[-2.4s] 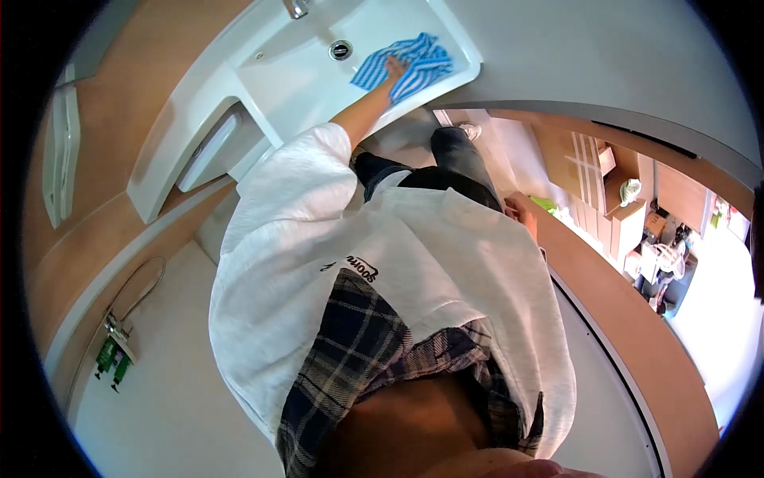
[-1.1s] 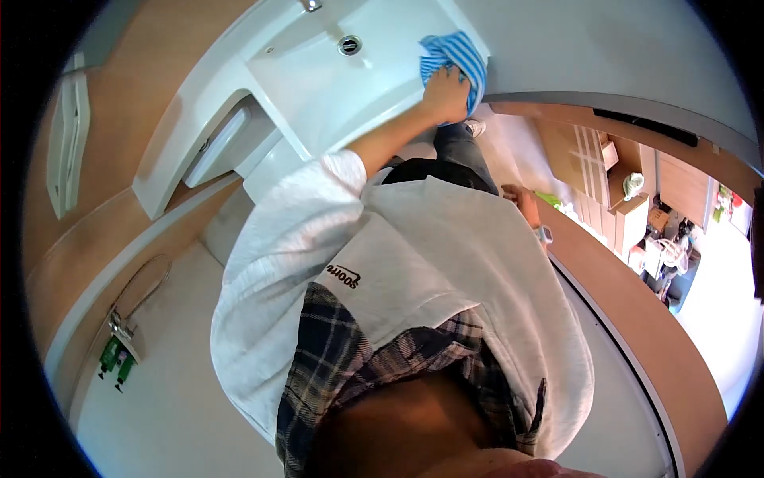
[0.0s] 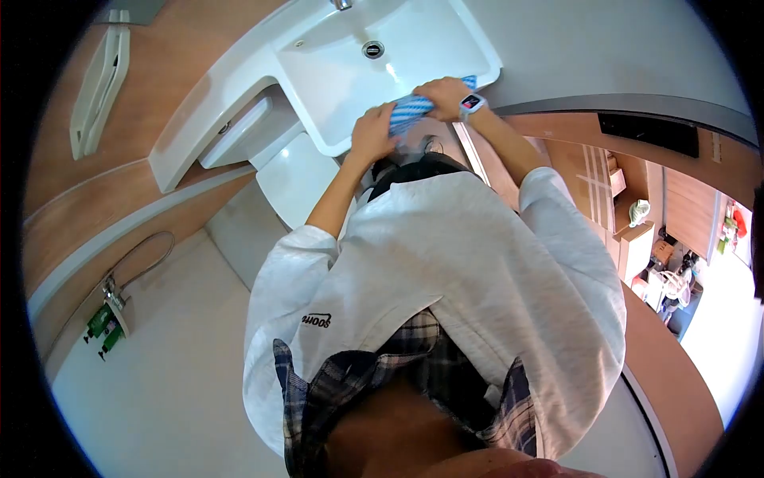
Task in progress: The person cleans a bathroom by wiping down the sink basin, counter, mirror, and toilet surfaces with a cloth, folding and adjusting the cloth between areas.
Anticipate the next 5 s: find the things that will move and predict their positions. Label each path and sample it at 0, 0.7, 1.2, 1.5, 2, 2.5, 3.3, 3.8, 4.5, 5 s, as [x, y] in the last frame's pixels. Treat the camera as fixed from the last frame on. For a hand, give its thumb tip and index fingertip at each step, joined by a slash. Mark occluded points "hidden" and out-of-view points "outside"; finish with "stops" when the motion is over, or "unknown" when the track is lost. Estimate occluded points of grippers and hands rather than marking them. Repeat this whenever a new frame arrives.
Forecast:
blue and white striped cloth: [414, 108] [418, 102] [394, 106] [380, 114] [426, 100] [425, 93] [364, 114] [428, 89] [395, 89] [390, 103]
left hand: [399, 137]/[396, 103] [401, 98]/[397, 102] [384, 109]/[369, 92] [367, 122]/[353, 116] [439, 117]/[413, 105] [429, 90]/[411, 86] [362, 132]/[356, 133] [422, 94]/[419, 95] [397, 106]/[382, 81] [395, 108]/[386, 109]
right hand: [429, 111]/[417, 95] [431, 105]/[423, 78] [394, 109]/[395, 98] [381, 119]/[382, 114] [439, 103]/[437, 91] [431, 97]/[432, 95] [364, 126]/[376, 126] [431, 88]/[446, 87] [394, 107]/[397, 79] [394, 103]/[401, 102]

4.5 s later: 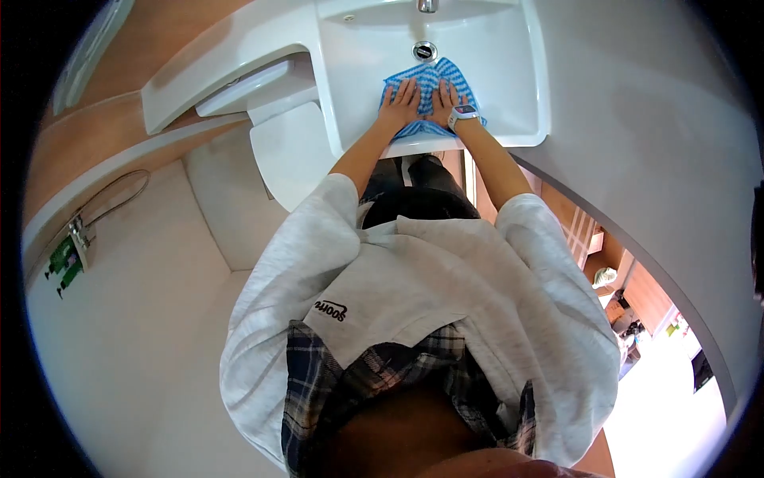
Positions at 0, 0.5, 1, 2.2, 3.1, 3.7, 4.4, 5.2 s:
blue and white striped cloth: [427, 98] [420, 118] [442, 138] [395, 136] [428, 130] [361, 104] [352, 99] [513, 123]
left hand: [423, 116]/[418, 84] [426, 130]/[413, 122] [433, 151]/[423, 131] [389, 154]/[388, 136] [411, 151]/[405, 130] [336, 88]/[354, 84] [340, 105]/[345, 86] [503, 139]/[503, 124]
right hand: [420, 118]/[434, 87] [425, 122]/[431, 119] [469, 155]/[461, 132] [428, 149]/[421, 132] [453, 144]/[449, 130] [339, 144]/[372, 109] [339, 138]/[351, 110] [511, 175]/[526, 145]

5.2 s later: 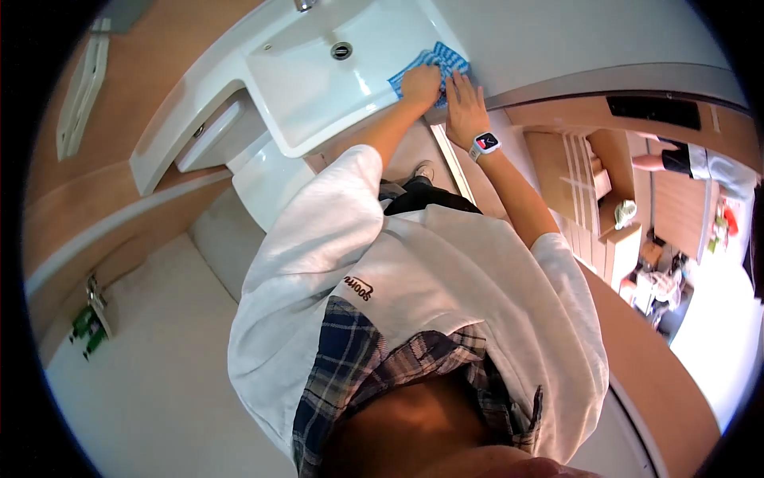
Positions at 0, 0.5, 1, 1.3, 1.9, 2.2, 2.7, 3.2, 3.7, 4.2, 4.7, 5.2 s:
blue and white striped cloth: [433, 69] [365, 107] [336, 115] [423, 72] [438, 71] [357, 116] [332, 124] [367, 107] [441, 71] [307, 135] [291, 114] [275, 80]
left hand: [436, 91]/[430, 77] [359, 129]/[346, 114] [341, 142]/[328, 128] [423, 97]/[418, 88] [427, 93]/[423, 76] [328, 137]/[328, 122] [340, 145]/[336, 112] [373, 121]/[368, 102] [453, 89]/[437, 73] [300, 155]/[298, 135] [273, 113]/[292, 98] [262, 82]/[276, 66]
right hand: [453, 115]/[448, 77] [370, 124]/[355, 107] [345, 135]/[337, 124] [444, 105]/[438, 84] [496, 183]/[492, 174] [457, 161]/[451, 154] [459, 176]/[456, 168] [448, 255]/[449, 251] [458, 253]/[459, 246] [493, 197]/[489, 195] [470, 217]/[468, 212] [472, 230]/[470, 225]

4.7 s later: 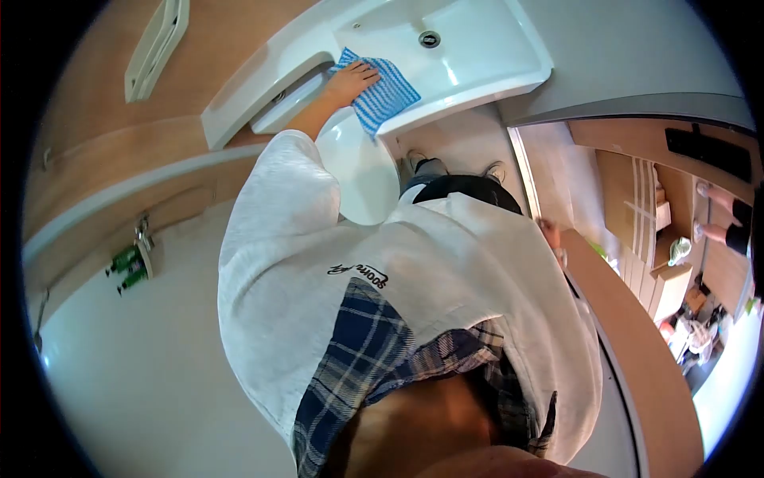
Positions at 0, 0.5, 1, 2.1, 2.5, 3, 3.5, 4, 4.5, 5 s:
blue and white striped cloth: [376, 92] [362, 58] [371, 83] [294, 52] [228, 113] [229, 124] [227, 116] [249, 97] [294, 56] [320, 45]
left hand: [358, 89]/[378, 77] [349, 58]/[364, 45] [358, 95]/[346, 74] [299, 48]/[288, 34] [229, 111]/[219, 103] [213, 121]/[204, 128] [241, 129]/[228, 121] [271, 87]/[263, 104] [337, 61]/[321, 47] [339, 51]/[348, 59]
right hand: [535, 224]/[534, 218] [535, 237]/[534, 232] [542, 212]/[539, 207] [627, 215]/[629, 206] [599, 237]/[602, 230] [606, 251]/[608, 245] [549, 218]/[552, 212] [534, 223]/[536, 216] [528, 245]/[530, 239] unknown

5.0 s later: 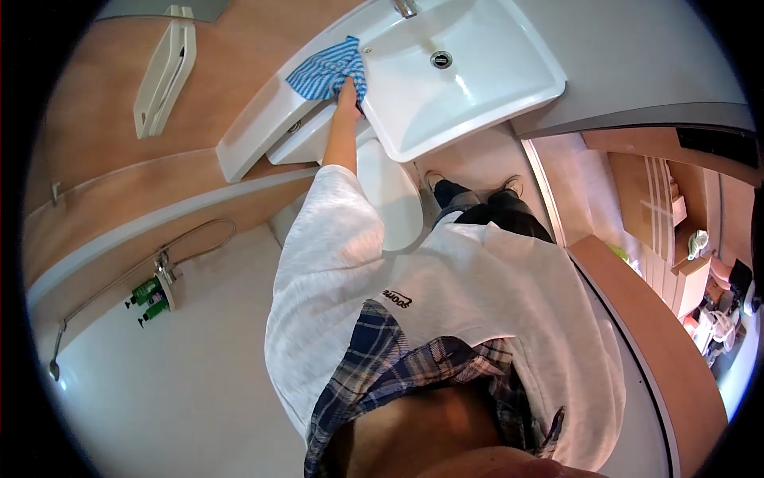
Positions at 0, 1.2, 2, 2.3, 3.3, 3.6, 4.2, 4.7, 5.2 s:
blue and white striped cloth: [330, 72] [410, 134] [502, 118] [477, 122] [452, 147] [419, 120] [363, 96] hidden hidden
left hand: [350, 76]/[359, 84] [428, 114]/[434, 139] [503, 102]/[489, 96] [460, 136]/[454, 116] [423, 122]/[426, 109] [399, 112]/[394, 101] [385, 104]/[372, 84] [386, 128]/[350, 121] [389, 125]/[363, 125]

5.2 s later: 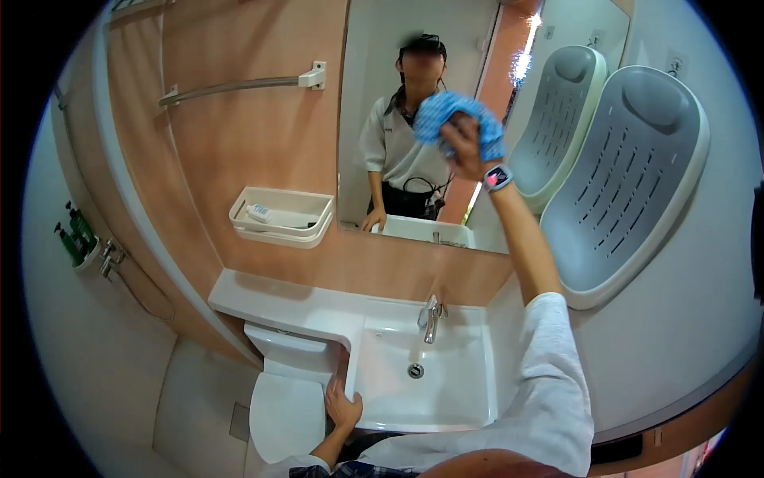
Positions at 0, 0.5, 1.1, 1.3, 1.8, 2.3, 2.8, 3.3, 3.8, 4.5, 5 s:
blue and white striped cloth: [461, 124] [533, 21] [456, 108] [510, 74] [433, 52] [497, 114] [451, 41] [471, 166] [568, 93] [491, 205] [553, 59]
right hand: [449, 150]/[443, 120] [485, 2]/outside [443, 133]/[435, 103] [483, 81]/[499, 55] [389, 65]/[403, 33] [467, 120]/[479, 94] [410, 43]/[429, 14] [463, 184]/[454, 164] [515, 49]/[546, 27] [458, 213]/[468, 188] [493, 32]/[513, 4]

